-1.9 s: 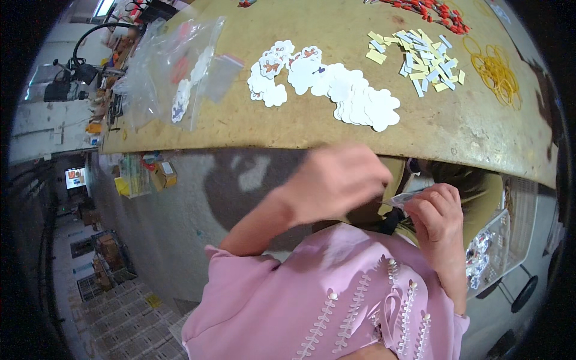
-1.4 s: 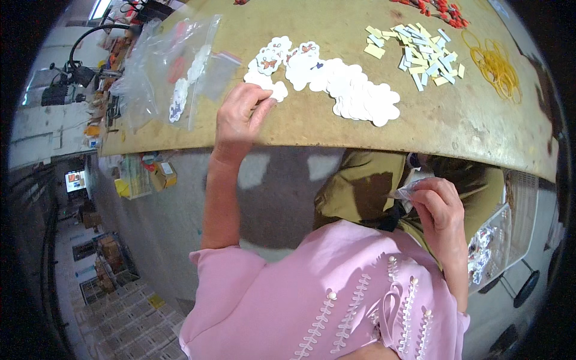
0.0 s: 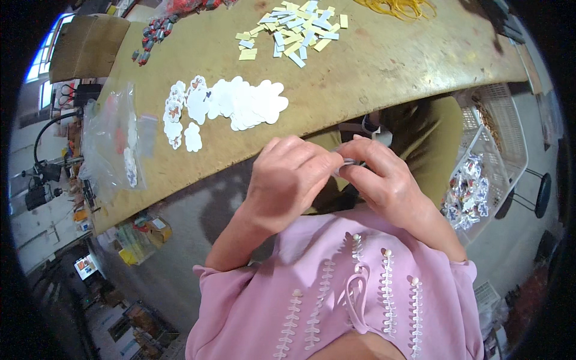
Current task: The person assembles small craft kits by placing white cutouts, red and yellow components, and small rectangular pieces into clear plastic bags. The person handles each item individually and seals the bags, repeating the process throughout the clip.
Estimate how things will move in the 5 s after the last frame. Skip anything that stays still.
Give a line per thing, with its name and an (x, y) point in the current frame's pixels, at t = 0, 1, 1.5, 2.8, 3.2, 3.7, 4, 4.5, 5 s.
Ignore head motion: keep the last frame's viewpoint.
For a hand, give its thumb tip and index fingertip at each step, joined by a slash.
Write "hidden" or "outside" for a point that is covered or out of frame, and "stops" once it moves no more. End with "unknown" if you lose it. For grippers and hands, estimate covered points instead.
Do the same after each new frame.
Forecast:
small clear zip bag: (351, 164) (342, 159) (348, 147) (347, 150) (352, 141) (372, 138) (382, 144) (395, 125) (391, 132)
small yellow and white rectangular strip: (248, 54) (251, 58) (342, 140) hidden hidden hidden hidden hidden hidden
gray piece with red cap: hidden hidden hidden (194, 49) (267, 53) hidden hidden hidden hidden
small red-tipped component: hidden hidden hidden hidden hidden hidden outside (413, 118) hidden
left hand: (325, 173)/(333, 160) (247, 63)/(245, 59) (328, 146)/(324, 138) (192, 51)/(187, 44) (267, 67)/(270, 38) (358, 89)/(367, 80) outside (404, 120)/(410, 109) outside
right hand: (349, 184)/(351, 170) (358, 179)/(356, 166) (356, 170)/(360, 158) (361, 172)/(355, 158) (363, 164)/(363, 150) (379, 163)/(377, 152) (388, 164)/(386, 153) (396, 142)/(399, 131) (396, 152)/(398, 144)

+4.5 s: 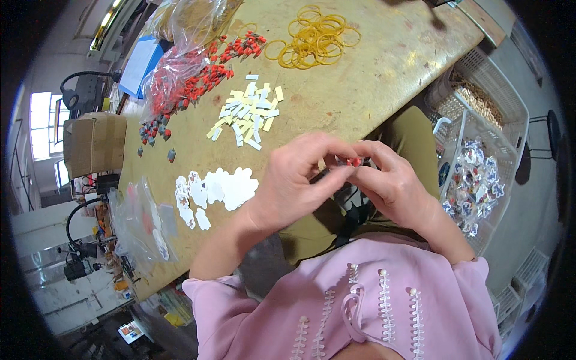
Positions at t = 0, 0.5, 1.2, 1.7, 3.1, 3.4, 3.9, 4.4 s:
small clear zip bag: (349, 169) (351, 175) (353, 182) (327, 206) (334, 201) (336, 200) (331, 202) (336, 204)
yellow rubber band: (275, 49) (279, 48) (350, 173) hidden hidden hidden hidden hidden
left hand: (346, 168)/(350, 155) (277, 54)/(273, 51) (336, 186)/(341, 179) (314, 219)/(322, 204) (324, 200)/(326, 196) (317, 198)/(320, 196) (333, 195)/(328, 192) (327, 204)/(322, 201)
right hand: (355, 183)/(353, 174) (361, 191)/(359, 184) (353, 193)/(347, 188) (337, 214)/(334, 208) (345, 193)/(341, 187) (349, 184)/(346, 179) (347, 188)/(341, 185) (348, 190)/(345, 186)

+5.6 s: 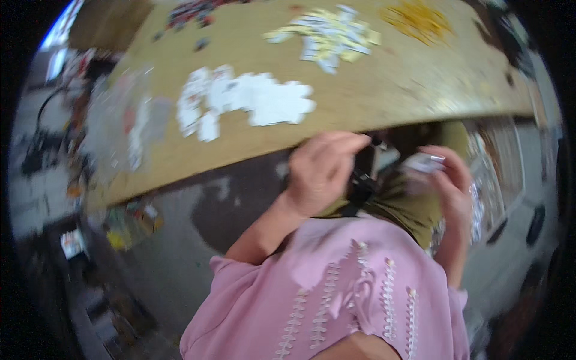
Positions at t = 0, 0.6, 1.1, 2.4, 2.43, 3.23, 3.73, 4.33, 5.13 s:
small clear zip bag: hidden (159, 109) (139, 115) (379, 162) (374, 164) (350, 189) (359, 177) (357, 162) (339, 178)
large white flower-shaped cutout: (295, 101) (295, 101) (295, 101) (295, 101) (295, 101) (295, 101) (294, 94) (364, 157) (340, 176)
left hand: (345, 151)/(360, 140) (166, 112)/(162, 117) (156, 117)/(153, 118) (364, 163)/(357, 167) (361, 162)/(355, 163) (338, 203)/(340, 197) (288, 113)/(287, 99) (333, 163)/(336, 156) (330, 178)/(328, 176)
right hand: (430, 176)/(425, 148) (487, 185)/(485, 183) (434, 146)/(432, 137) (371, 163)/(374, 181) (370, 165)/(372, 183) (372, 206)/(362, 192) (377, 191)/(367, 179) (367, 178)/(360, 167) (354, 193)/(342, 183)

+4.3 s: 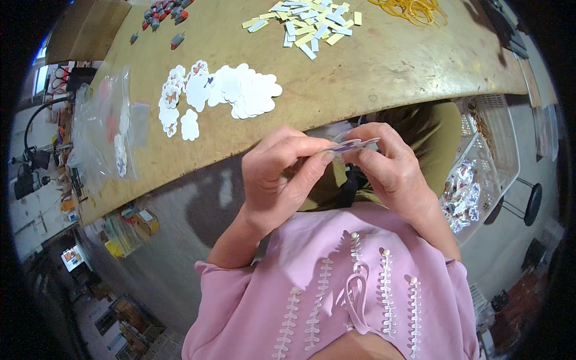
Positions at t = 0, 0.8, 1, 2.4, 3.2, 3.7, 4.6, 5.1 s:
small clear zip bag: (347, 150) (329, 168) (329, 175) (327, 186) (327, 169) (329, 176) (347, 150) (349, 151)
small white printed cutout: (189, 125) (189, 125) (189, 125) (189, 117) (326, 159) hidden hidden hidden
large white flower-shaped cutout: (353, 144) (330, 166) hidden hidden hidden hidden hidden hidden
gray piece with red cap: (177, 40) (177, 40) (177, 40) (177, 40) (177, 40) (177, 40) (339, 149) hidden
left hand: (321, 153)/(324, 145) (320, 168)/(317, 166) (318, 172)/(323, 159) (183, 130)/(182, 126) (315, 167)/(318, 156) (247, 93)/(246, 78) (330, 157)/(344, 142) (295, 62)/(294, 54)
right hand: (358, 165)/(350, 155) (346, 182)/(333, 172) (345, 178)/(338, 169) (354, 185)/(341, 175) (341, 182)/(336, 167) (349, 178)/(343, 168) (351, 169)/(345, 155) (365, 172)/(360, 159)

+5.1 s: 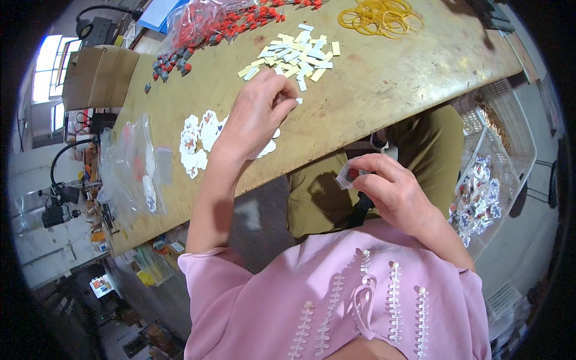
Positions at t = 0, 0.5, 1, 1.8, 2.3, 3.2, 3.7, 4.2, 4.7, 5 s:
small clear zip bag: (348, 175) (347, 172) (332, 171) (357, 151) (381, 126) (380, 157) (361, 163) (376, 164) (394, 154) (374, 154)
small yellow and white rectangular strip: (298, 101) (274, 85) (327, 158) hidden hidden hidden hidden hidden hidden hidden
small red-tipped component: hidden hidden hidden hidden hidden (232, 38) (362, 155) hidden hidden hidden
yellow rubber band: hidden hidden hidden hidden hidden hidden hidden (363, 26) (330, 7) (396, 112)
left hand: (290, 101)/(288, 94) (272, 88)/(276, 74) (323, 163)/(320, 147) (219, 46)/(221, 36) (234, 32)/(228, 25) (229, 44)/(226, 41) (343, 163)/(351, 151) (357, 25)/(349, 23) (314, 6)/(311, 7) (373, 118)/(374, 108)
right hand: (367, 192)/(359, 182) (365, 187)/(358, 178) (347, 182)/(341, 174) (377, 162)/(370, 155) (393, 113)/(390, 104) (391, 189)/(393, 185) (362, 177)/(362, 169) (380, 184)/(385, 175) (399, 170)/(405, 164) (384, 169)/(386, 162)

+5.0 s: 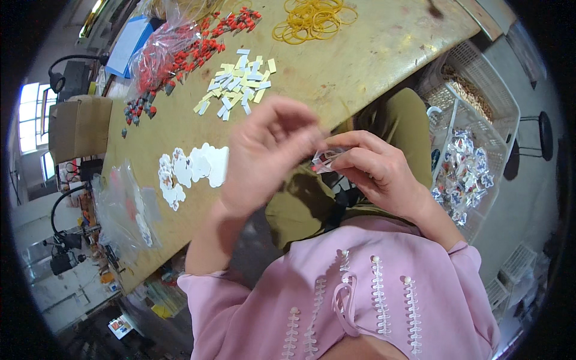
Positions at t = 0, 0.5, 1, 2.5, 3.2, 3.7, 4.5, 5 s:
small clear zip bag: (326, 160) (319, 177) (317, 181) (322, 189) (317, 190) (339, 180) (384, 163) hidden
yellow rubber band: (334, 115) (328, 150) (323, 178) hidden hidden hidden hidden hidden
left hand: (312, 127)/(310, 117) (301, 192)/(310, 185) (305, 195)/(303, 175) (305, 193)/(304, 192) (326, 190)/(322, 184) (303, 192)/(309, 194) (341, 200)/(338, 193) (156, 192)/(154, 197)
right hand: (340, 172)/(339, 165) (329, 193)/(324, 184) (336, 185)/(331, 181) (337, 176)/(335, 170) (336, 180)/(336, 176) (356, 180)/(353, 179) (386, 164)/(378, 147) (466, 136)/(467, 131)

